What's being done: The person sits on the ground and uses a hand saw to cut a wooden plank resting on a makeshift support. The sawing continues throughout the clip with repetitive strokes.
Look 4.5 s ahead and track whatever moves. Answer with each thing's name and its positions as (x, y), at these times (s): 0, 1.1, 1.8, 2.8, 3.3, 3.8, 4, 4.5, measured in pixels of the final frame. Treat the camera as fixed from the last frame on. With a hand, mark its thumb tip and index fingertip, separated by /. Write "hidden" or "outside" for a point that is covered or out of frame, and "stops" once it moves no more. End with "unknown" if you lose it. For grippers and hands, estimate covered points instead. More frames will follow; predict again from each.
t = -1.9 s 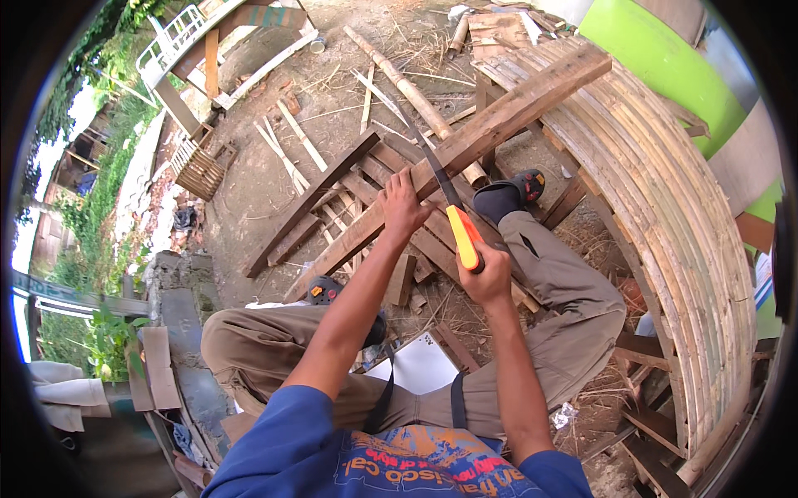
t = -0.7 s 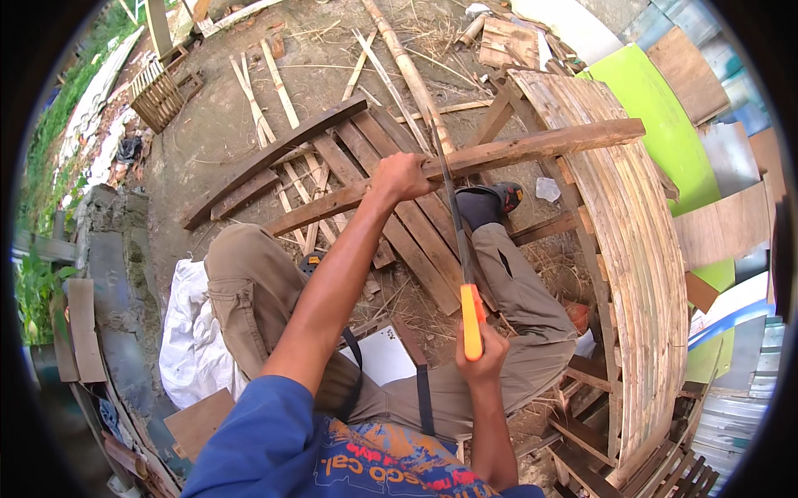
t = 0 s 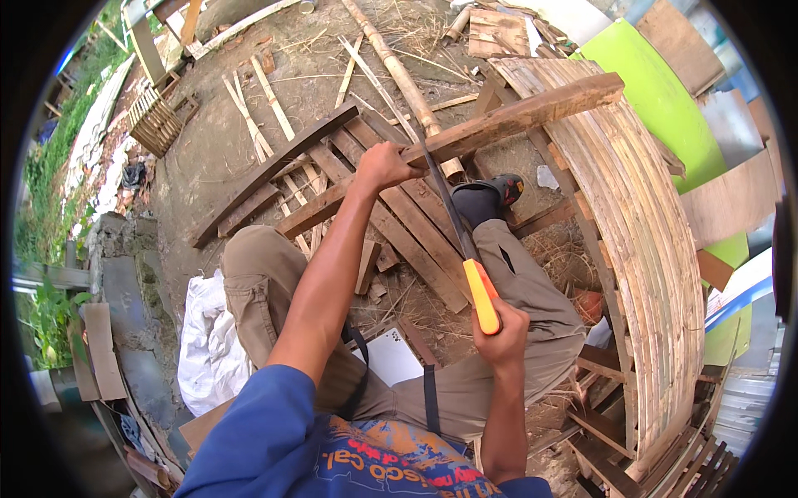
hand saw with orange-yellow handle: (460, 230) (456, 259) (443, 207) (434, 183) (458, 320) (441, 191) (433, 180) (462, 315)
long wooden plank: (446, 144) (445, 171) (439, 176) (446, 181) stops
left hand: (424, 176)/(405, 165) (413, 157)/(404, 170) (415, 161)/(408, 178) (420, 166)/(409, 181) (415, 165)/(405, 184) (418, 165)/(407, 180) (417, 162)/(404, 175) (415, 167)/(406, 185)
right hand: (474, 315)/(484, 312) (447, 323)/(454, 328) (444, 274)/(450, 288) (434, 246)/(441, 250) (450, 403)/(454, 406) (441, 251)/(445, 251) (435, 245)/(443, 248) (452, 398)/(457, 396)

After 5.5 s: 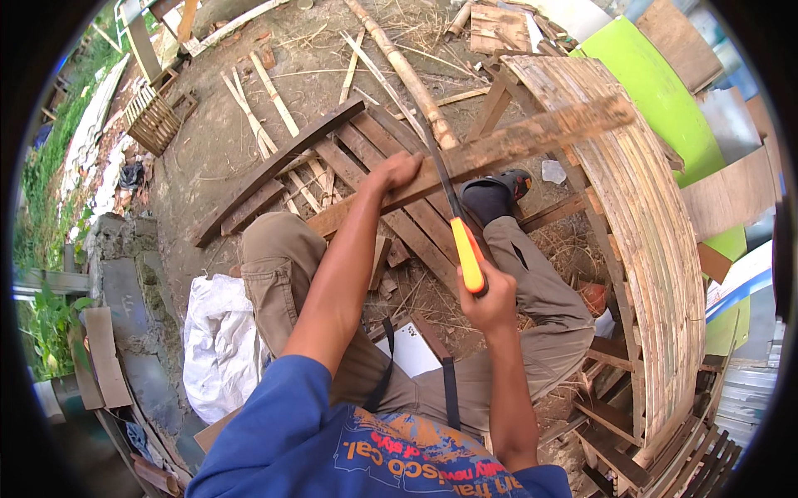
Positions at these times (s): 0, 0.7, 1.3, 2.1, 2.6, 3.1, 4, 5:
hand saw with orange-yellow handle: (451, 197) (462, 199) (477, 274) (446, 166) (450, 164) (477, 271) (453, 206) (453, 216)
left hand: (420, 155)/(411, 166) (421, 149)/(418, 171) (430, 160)/(409, 187) (427, 153)/(407, 177) (427, 147)/(409, 163) (426, 144)/(411, 163) (422, 167)/(408, 185) (418, 158)/(404, 177)
right hand: (460, 277)/(470, 276) (456, 264)/(460, 271) (470, 350)/(472, 352) (446, 225)/(454, 228) (448, 224)/(455, 226) (473, 353)/(474, 352) (452, 279)/(463, 286) (451, 274)/(457, 278)

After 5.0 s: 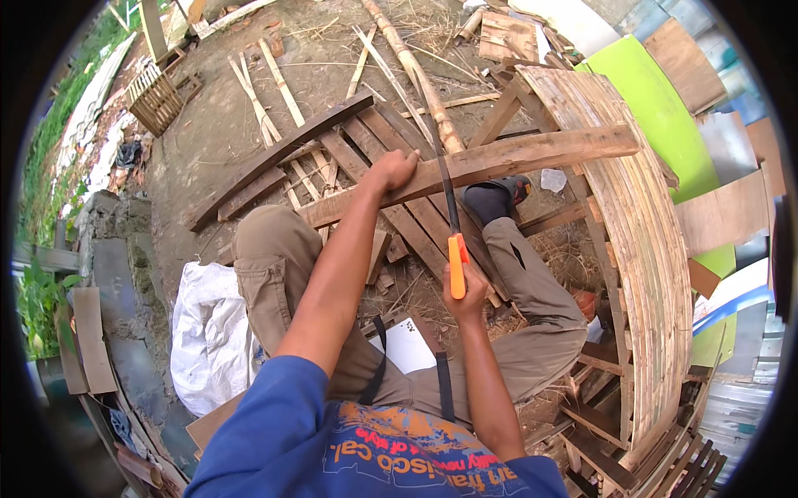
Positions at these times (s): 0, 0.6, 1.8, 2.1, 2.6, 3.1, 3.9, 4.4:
hand saw with orange-yellow handle: (451, 209) (468, 252) (466, 234) (445, 177) (483, 240) (482, 254) (491, 249) (480, 234)
long wooden plank: (449, 171) (448, 170) (451, 174) (450, 173) (450, 171) (447, 171) (442, 149) (434, 146)
left hand: (418, 151)/(402, 169) (412, 154)/(400, 171) (416, 158)/(400, 174) (416, 157)/(401, 172) (418, 153)/(400, 164) (423, 192)/(418, 160) (404, 175)/(409, 165) (411, 159)/(394, 146)
right hand: (448, 266)/(454, 271) (464, 318)/(469, 321) (462, 309)/(467, 316) (442, 232)/(448, 236) (459, 321)/(459, 327) (465, 327)/(465, 336) (470, 323)/(469, 329) (462, 309)/(463, 319)

